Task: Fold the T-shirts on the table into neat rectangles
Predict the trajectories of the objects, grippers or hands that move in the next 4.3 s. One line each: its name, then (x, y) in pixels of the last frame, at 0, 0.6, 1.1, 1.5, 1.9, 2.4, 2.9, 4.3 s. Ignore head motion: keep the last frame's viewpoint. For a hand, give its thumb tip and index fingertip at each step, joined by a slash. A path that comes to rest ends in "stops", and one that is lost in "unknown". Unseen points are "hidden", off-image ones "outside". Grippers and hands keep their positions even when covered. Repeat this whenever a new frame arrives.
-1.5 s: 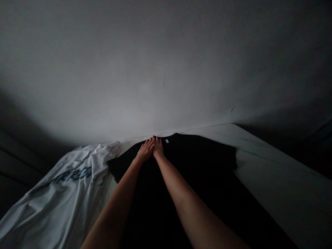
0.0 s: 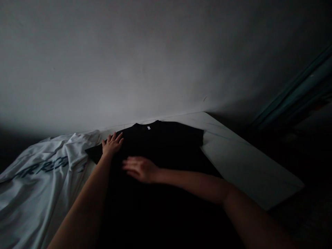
black T-shirt: (158, 178) (158, 178) (158, 178) (158, 178) (158, 178) (158, 178) (158, 178) (172, 178)
right hand: (128, 172)/(124, 167) (179, 127)/(182, 124) (148, 153)/(149, 144) (181, 164)/(185, 153) (180, 194)/(177, 176) (201, 201)/(195, 181) (127, 153)/(121, 154) (145, 125)/(147, 127)

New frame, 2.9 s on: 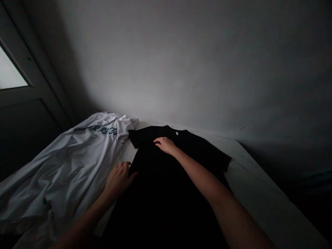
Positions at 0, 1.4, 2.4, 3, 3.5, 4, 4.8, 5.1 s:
black T-shirt: (171, 181) (182, 185) (179, 180) (180, 180) (181, 181) (183, 185) (182, 181) (183, 181)
left hand: (136, 170)/(132, 164) (161, 177)/(164, 170) (159, 128)/(160, 125) (168, 129)/(167, 128) (169, 128)/(169, 128) (165, 128)/(165, 127) stops
right hand: (156, 144)/(151, 142) (177, 128)/(178, 130) (178, 136)/(183, 136) (185, 142)/(188, 138) (186, 142)/(186, 137) (176, 161)/(182, 158) (171, 168)/(172, 160) (173, 164)/(175, 156)

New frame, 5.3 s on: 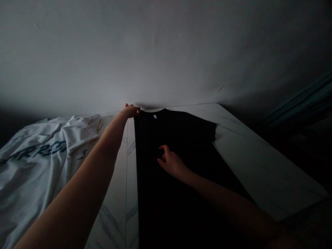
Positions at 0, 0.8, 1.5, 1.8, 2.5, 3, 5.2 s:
black T-shirt: (175, 167) (175, 169) (169, 162) (169, 160) (180, 172) (187, 192) (173, 166)
left hand: (137, 115)/(139, 114) (149, 127)/(147, 119) (135, 117)/(130, 118) (133, 114)/(130, 113) (146, 139)/(146, 129) (151, 187)/(155, 172) (157, 137)/(159, 134)
right hand: (158, 161)/(158, 150) (167, 123)/(168, 122) (181, 114)/(182, 112) (181, 108)/(181, 106) (147, 186)/(139, 176) (159, 232)/(146, 222) (200, 131)/(198, 131)

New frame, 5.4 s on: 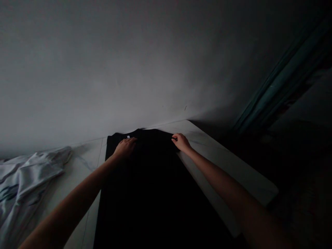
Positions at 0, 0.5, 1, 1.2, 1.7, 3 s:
left hand: (133, 143)/(136, 140) (121, 144)/(121, 138) (124, 144)/(122, 138) (124, 143)/(122, 137) (134, 150)/(135, 145) (124, 143)/(122, 137)
right hand: (172, 139)/(170, 140) (135, 142)/(137, 140) (133, 145)/(136, 145) (133, 158)/(137, 157) (130, 163)/(133, 168) (118, 175)/(120, 161)

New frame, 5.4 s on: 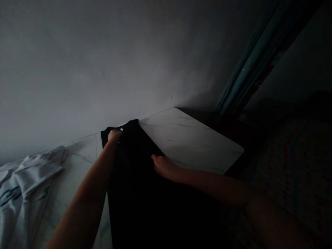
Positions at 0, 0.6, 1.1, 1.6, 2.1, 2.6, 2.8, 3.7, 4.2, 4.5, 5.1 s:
black T-shirt: (143, 180) (135, 170) (135, 166) (136, 166) (135, 163) (136, 165) (137, 167) (146, 187) (148, 194) (149, 194) (141, 183)
left hand: (122, 135)/(123, 135) (135, 123)/(130, 120) (137, 123)/(135, 121) (133, 122)/(131, 119) (129, 129)/(127, 128) (128, 130)/(123, 131) (127, 135)/(123, 138) (149, 153)/(154, 146) (167, 190)/(173, 177) (170, 199)/(179, 194) (173, 229)/(175, 226)
right hand: (158, 163)/(152, 161) (152, 167)/(147, 163) (148, 170)/(142, 162) (143, 149)/(141, 149) (138, 126)/(136, 123) (137, 126)/(137, 122) (138, 126)/(137, 123) (154, 177)/(151, 169) (189, 201)/(187, 193) (189, 230)/(181, 223) (167, 197)/(159, 181)

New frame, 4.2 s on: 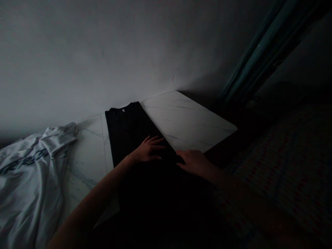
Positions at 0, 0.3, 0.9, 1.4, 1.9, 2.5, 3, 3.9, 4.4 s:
black T-shirt: (144, 159) (145, 159) (140, 153) (140, 153) (140, 153) (140, 153) (137, 143) (141, 152) (141, 152)
left hand: (161, 157)/(167, 148) (162, 162)/(169, 159) (161, 179)/(163, 179) (154, 137)/(155, 130) (155, 183)/(167, 170) (142, 155)/(142, 142) (124, 112)/(123, 112) (130, 122)/(132, 118) (156, 138)/(158, 131)
right hand: (177, 164)/(177, 159) (174, 181)/(168, 177) (159, 161)/(154, 150) (151, 131)/(147, 131) (147, 157)/(139, 147) (140, 131)/(135, 132) (131, 112)/(130, 109) (132, 123)/(130, 119) (155, 154)/(153, 141)

